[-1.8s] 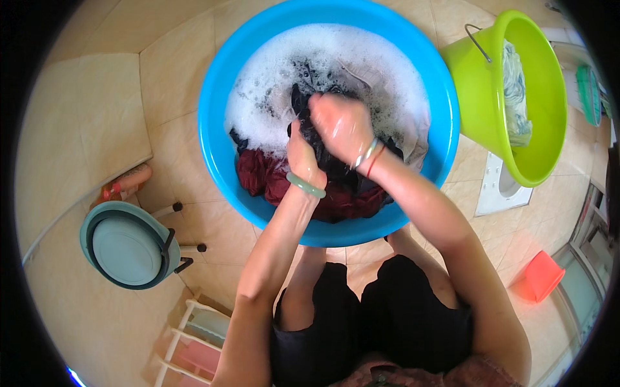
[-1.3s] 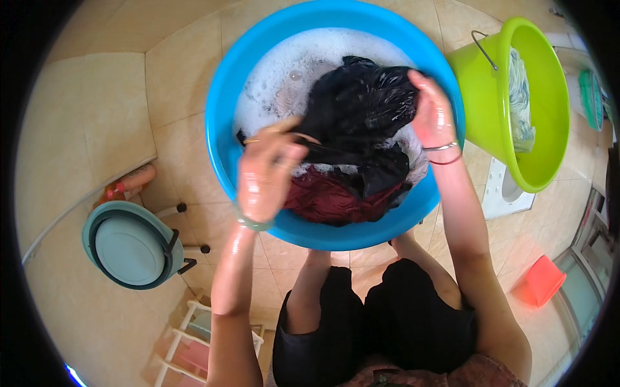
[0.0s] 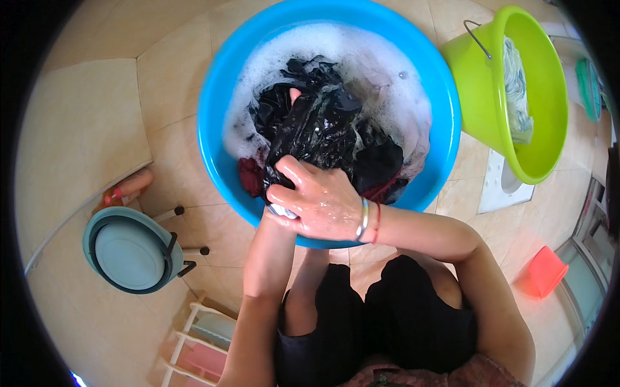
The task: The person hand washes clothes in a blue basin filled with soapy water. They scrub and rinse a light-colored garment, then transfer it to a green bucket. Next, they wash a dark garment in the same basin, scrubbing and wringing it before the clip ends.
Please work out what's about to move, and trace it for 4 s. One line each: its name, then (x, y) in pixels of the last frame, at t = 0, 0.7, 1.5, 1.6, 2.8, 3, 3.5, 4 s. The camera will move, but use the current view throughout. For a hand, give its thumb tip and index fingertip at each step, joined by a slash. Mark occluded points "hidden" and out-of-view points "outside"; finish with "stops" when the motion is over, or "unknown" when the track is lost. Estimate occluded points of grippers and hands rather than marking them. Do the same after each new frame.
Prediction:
black garment: (318, 126) (308, 118) (317, 113) (323, 105) (350, 126) (337, 115) (338, 130) (336, 110)
left hand: (300, 102)/(322, 92) (305, 116)/(321, 108) (308, 101)/(326, 95) (302, 108)/(319, 101) (319, 151)/(315, 150) (295, 118)/(287, 99) (330, 103)/(327, 80) (304, 88)/(315, 77)
right hand: (286, 200)/(293, 192) (330, 105)/(339, 106) (284, 178)/(286, 171) (289, 163)/(294, 159) (410, 72)/(402, 81) (372, 81)/(388, 62) (349, 100)/(344, 81) (312, 149)/(304, 138)

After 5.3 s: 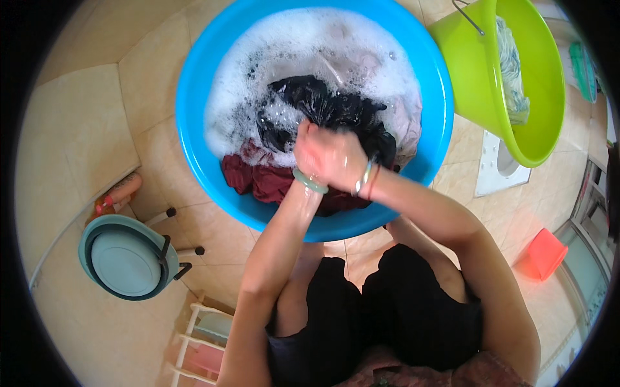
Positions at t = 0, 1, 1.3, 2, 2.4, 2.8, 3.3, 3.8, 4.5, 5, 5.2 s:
black garment: (325, 114) (341, 115) (331, 120) (323, 109) (335, 120) (320, 113) (316, 117) (337, 118) (323, 111) (315, 112) (330, 121)
left hand: (309, 122)/(324, 120) (305, 83)/(314, 80) (303, 94)/(326, 88) (300, 121)/(317, 110) (302, 120)/(315, 118) (305, 119)/(321, 115) (309, 118)/(324, 113) (294, 90)/(311, 82) (292, 107)/(314, 99) (293, 115)/(309, 112) (285, 93)/(305, 84)
right hand: (306, 146)/(316, 146) (347, 80)/(344, 65) (285, 168)/(291, 160) (297, 128)/(310, 131) (297, 160)/(305, 156) (305, 125)/(316, 127) (308, 114)/(320, 117) (345, 69)/(347, 69) (290, 142)/(300, 141) (300, 126)/(309, 129) (340, 64)/(344, 77)

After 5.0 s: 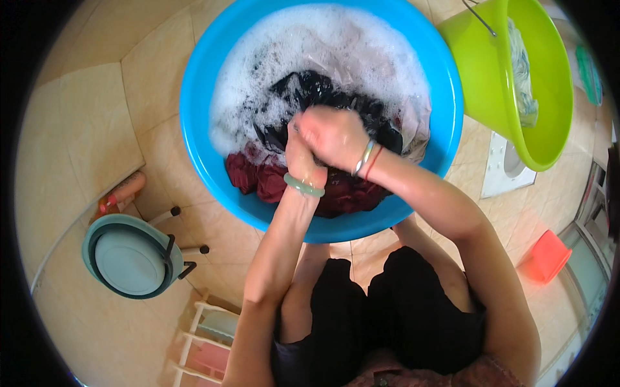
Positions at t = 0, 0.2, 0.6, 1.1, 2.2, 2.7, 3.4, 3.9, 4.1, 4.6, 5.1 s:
black garment: (322, 111) (337, 121) (339, 123) (330, 109) (331, 124) (330, 113) (323, 116) (337, 106) (333, 130) (325, 103) (324, 109)
left hand: (299, 114)/(315, 111) (290, 92)/(311, 82) (305, 84)/(300, 76) (287, 117)/(308, 103) (248, 114)/(263, 106) (320, 108)/(316, 79) (267, 93)/(302, 80) (290, 111)/(312, 102) (300, 103)/(309, 98) (308, 108)/(265, 87) (309, 100)/(300, 81)
right hand: (306, 126)/(315, 128) (347, 62)/(351, 76) (333, 78)/(328, 66) (285, 128)/(294, 130) (385, 61)/(372, 75) (338, 97)/(332, 75) (297, 201)/(284, 200) (300, 164)/(313, 160) (339, 97)/(347, 100) (335, 113)/(339, 71) (347, 94)/(335, 82)

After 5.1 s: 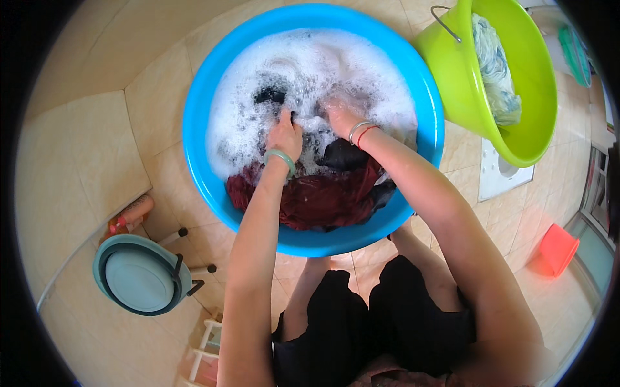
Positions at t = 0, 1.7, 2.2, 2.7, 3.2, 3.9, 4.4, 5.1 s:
black garment: (315, 131) (309, 129) (308, 135) (304, 125) (301, 125) (314, 135) (312, 136) (310, 125)
left hand: (299, 124)/(290, 106) (279, 124)/(275, 125) (279, 117)/(299, 114) (245, 110)/(298, 88) (268, 126)/(290, 119) (291, 123)/(280, 123) (264, 116)/(298, 116) (281, 133)/(295, 125)
right hand: (335, 115)/(323, 104) (331, 104)/(337, 96) (315, 111)/(317, 104) (271, 219)/(258, 199) (280, 163)/(291, 161) (329, 115)/(331, 97) (288, 206)/(288, 200) (279, 175)/(285, 171)

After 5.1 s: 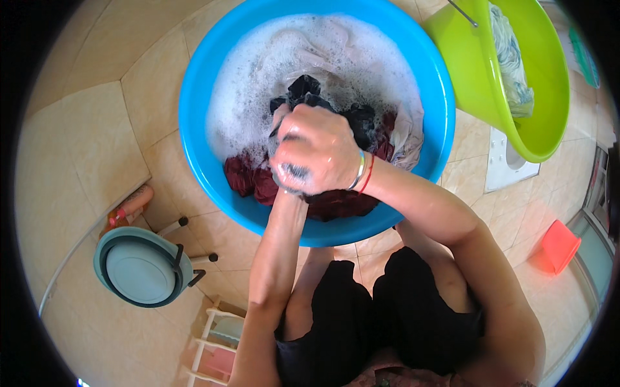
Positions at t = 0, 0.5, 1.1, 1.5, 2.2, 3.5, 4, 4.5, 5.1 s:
black garment: (315, 108) (319, 101) (305, 109) (312, 123) (314, 117) (311, 116) (310, 121) (316, 116) (304, 122)
left hand: (284, 118)/(298, 109) (289, 98)/(274, 93) (278, 99)/(300, 95) (273, 119)/(295, 113) (276, 109)/(283, 104) (270, 117)/(293, 110) (274, 109)/(281, 100) (308, 104)/(282, 92) (272, 101)/(294, 96)
right hand: (281, 162)/(287, 158) (352, 81)/(363, 69) (316, 127)/(319, 113) (263, 222)/(269, 212) (329, 81)/(337, 80) (251, 211)/(258, 200) (318, 85)/(325, 82) (330, 95)/(334, 81) (269, 231)/(272, 220)

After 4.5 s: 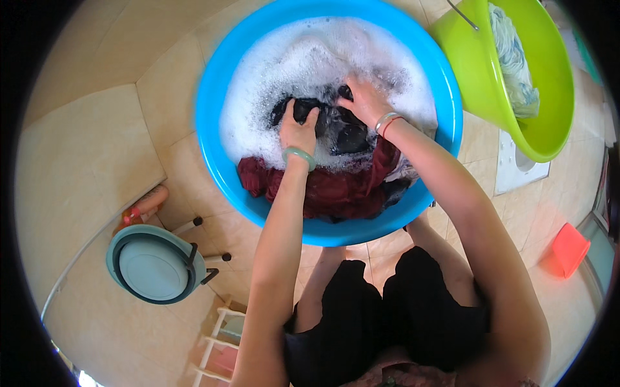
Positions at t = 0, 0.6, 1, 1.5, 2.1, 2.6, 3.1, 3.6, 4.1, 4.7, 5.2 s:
black garment: (325, 121) (311, 127) (310, 112) (326, 104) (314, 127) (313, 116) (322, 125) (319, 119) (313, 123) (301, 106) (330, 111)
left hand: (316, 109)/(290, 98) (281, 108)/(302, 102) (273, 122)/(289, 111) (288, 114)/(282, 110) (290, 100)/(309, 92) (272, 123)/(299, 114) (281, 118)/(295, 105) (249, 154)/(244, 147) (254, 153)/(236, 114) (201, 142)/(217, 98) (278, 105)/(298, 102)
right hand: (337, 100)/(340, 86) (280, 231)/(283, 220) (270, 174)/(284, 169) (353, 67)/(363, 61) (320, 115)/(319, 108) (270, 201)/(276, 194) (338, 83)/(346, 85) (376, 77)/(386, 51) (365, 83)/(362, 88) (374, 87)/(369, 63) (283, 131)/(294, 129)

